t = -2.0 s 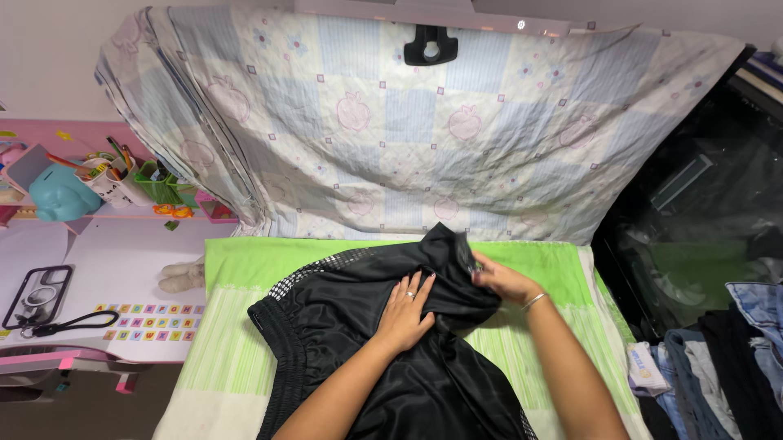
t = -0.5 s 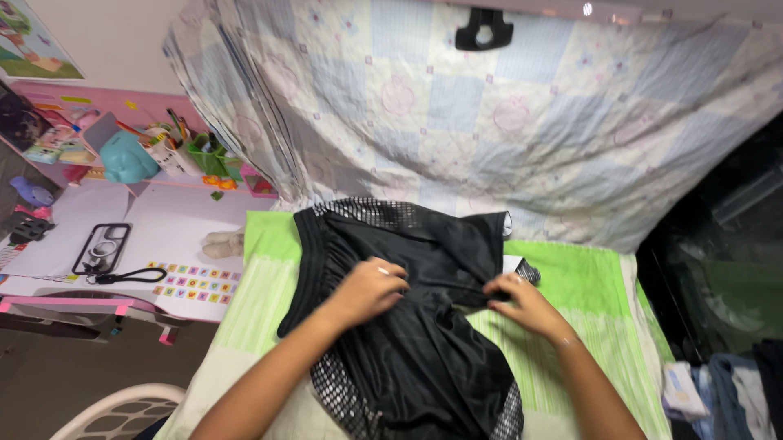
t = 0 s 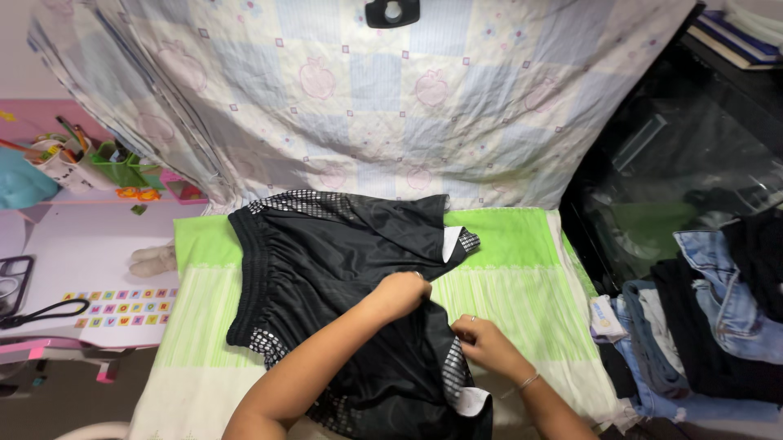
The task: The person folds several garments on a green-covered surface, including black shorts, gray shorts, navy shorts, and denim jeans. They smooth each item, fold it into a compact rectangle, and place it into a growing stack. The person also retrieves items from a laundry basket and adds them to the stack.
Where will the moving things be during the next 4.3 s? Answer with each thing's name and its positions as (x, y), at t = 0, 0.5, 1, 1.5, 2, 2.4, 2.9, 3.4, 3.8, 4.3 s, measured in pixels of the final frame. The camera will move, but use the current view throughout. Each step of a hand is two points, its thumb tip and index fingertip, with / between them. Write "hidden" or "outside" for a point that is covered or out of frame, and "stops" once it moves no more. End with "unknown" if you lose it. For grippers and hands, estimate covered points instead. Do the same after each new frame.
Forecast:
black shorts with dotted side panels: (361, 306) (363, 304) (365, 305) (372, 305) (359, 309) (347, 337) (351, 325) (345, 319) (342, 326) (337, 341)
left hand: (421, 295)/(426, 295) (416, 282)/(413, 274) (423, 287)/(424, 270) (265, 376)/(278, 339) (221, 381)/(231, 370) (252, 418)/(259, 385) (279, 282)/(267, 254) (251, 276)/(238, 262) (237, 271)/(231, 269) (222, 296)/(214, 288)
right hand: (463, 339)/(454, 329) (438, 344)/(439, 329) (483, 277)/(469, 256) (460, 430)/(445, 395) (507, 369)/(504, 364) (440, 283)/(439, 283) (435, 268)/(427, 273) (412, 218)/(412, 210) (405, 223)/(395, 206) (442, 225)/(441, 200)

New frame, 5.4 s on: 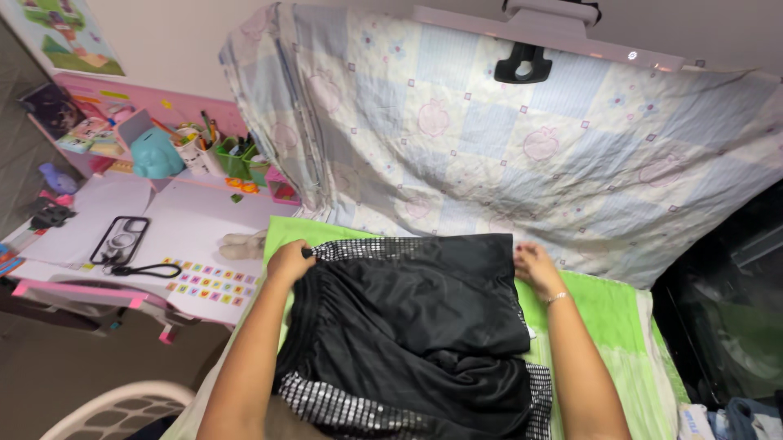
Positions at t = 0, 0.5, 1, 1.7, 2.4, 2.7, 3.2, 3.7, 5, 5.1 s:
black shorts with dotted side panels: (414, 336) (420, 339) (427, 342) (426, 349) (432, 352) (429, 357) (442, 333) (428, 300) (438, 331) (439, 334)
left hand: (314, 261)/(307, 248) (493, 263)/(486, 233) (492, 222)/(490, 220) (507, 250)/(502, 225) outside/(353, 415) (284, 406)/(296, 385) (290, 370)/(305, 350) (319, 287)/(305, 272) (323, 266)/(305, 247) (321, 274)/(303, 260)
right hand: (518, 248)/(517, 245) (532, 323)/(531, 317) (544, 324)/(541, 320) (558, 357)/(567, 361) outside/(511, 425) outside (609, 348)/(603, 314) (504, 230)/(511, 212) (533, 282)/(544, 266) (521, 302)/(529, 283)

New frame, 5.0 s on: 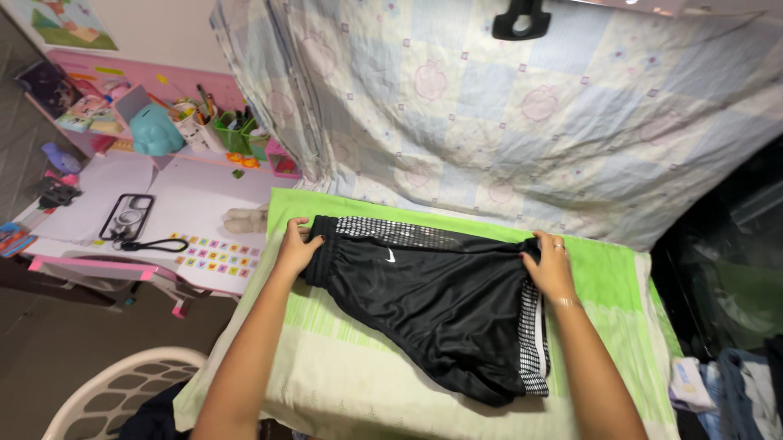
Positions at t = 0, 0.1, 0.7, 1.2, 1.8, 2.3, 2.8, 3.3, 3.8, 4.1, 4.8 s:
left hand: (322, 237)/(304, 220) (320, 245)/(302, 233) (311, 266)/(301, 250) (460, 413)/(478, 369) (493, 360)/(498, 348) (404, 248)/(392, 220) (431, 403)/(456, 376) (453, 312)/(458, 298) (470, 327)/(472, 310) (458, 307)/(456, 298) (528, 377)/(520, 318)
right hand: (528, 248)/(539, 232) (515, 266)/(522, 247) (450, 382)/(438, 354) (522, 283)/(525, 268) (518, 260)/(539, 237) (496, 295)/(530, 267) (515, 398)/(506, 355) (544, 322)/(540, 317) (541, 391)/(542, 366) (557, 310)/(556, 308) (529, 281)/(559, 261)

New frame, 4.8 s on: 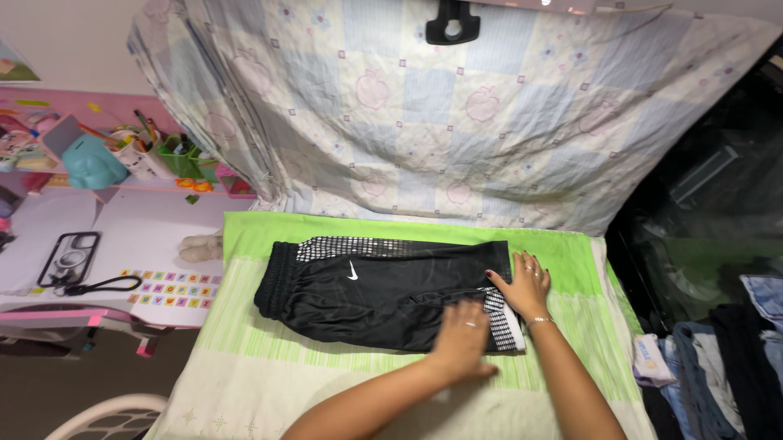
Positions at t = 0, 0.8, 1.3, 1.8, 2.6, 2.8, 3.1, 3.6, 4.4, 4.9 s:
black shorts with dotted side panels: (389, 296) (356, 294) (352, 294) (358, 290) (296, 290) (295, 287) (288, 281) (338, 337) (405, 357) outside
left hand: (493, 372)/(482, 313) (382, 315)/(394, 306) (421, 358)/(406, 310) (422, 337)/(406, 294) (265, 326)/(289, 316) (262, 318)/(287, 329) (213, 346)/(228, 350) (298, 359)/(268, 311) (382, 350)/(366, 332) (667, 421)/(651, 386)
right hand: (488, 275)/(515, 251) (416, 231)/(428, 207) (379, 275)/(375, 250) (442, 271)/(444, 271) (297, 308)/(288, 267) (290, 351)/(271, 299) (269, 314)/(255, 280) (368, 279)/(358, 279) (419, 322)/(436, 301) outside

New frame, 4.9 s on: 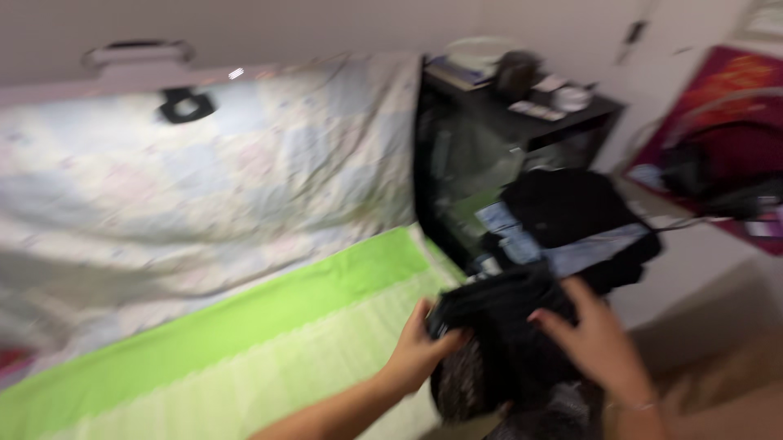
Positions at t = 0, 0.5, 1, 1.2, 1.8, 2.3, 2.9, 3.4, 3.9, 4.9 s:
black shorts with dotted side panels: (504, 342) (606, 197) (593, 217) (581, 209) hidden hidden hidden hidden hidden hidden
left hand: (465, 331)/(452, 313) (579, 183)/(549, 152) (579, 229)/(577, 190) (538, 244)/(538, 199) (232, 428)/(203, 393) outside outside outside outside outside
right hand: (536, 312)/(558, 277) (618, 156)/(648, 127) (577, 179)/(599, 148) (581, 169)/(622, 140) (226, 391)/(212, 361) outside outside outside outside (91, 313)/(53, 312)

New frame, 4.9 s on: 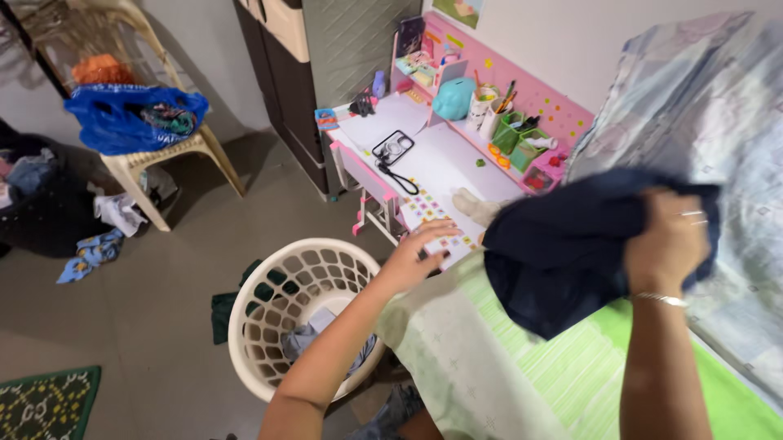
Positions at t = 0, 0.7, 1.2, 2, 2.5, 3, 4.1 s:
navy shorts: (585, 247) outside stops
gray shorts: (313, 339) (346, 339) (344, 337) (623, 274) (665, 369) (658, 368) (682, 407)
left hand: (443, 257)/(458, 234) (357, 378)/(349, 373) (346, 327)/(338, 330) (460, 144)/(468, 136) (583, 286)/(580, 247) (614, 335)/(648, 326) (661, 315)/(669, 300)
right hand: (648, 226)/(640, 202) (375, 327)/(365, 297) (368, 324)/(361, 298) (654, 230)/(641, 211) (654, 363)/(690, 333) (720, 400)/(710, 388) outside/(725, 407)

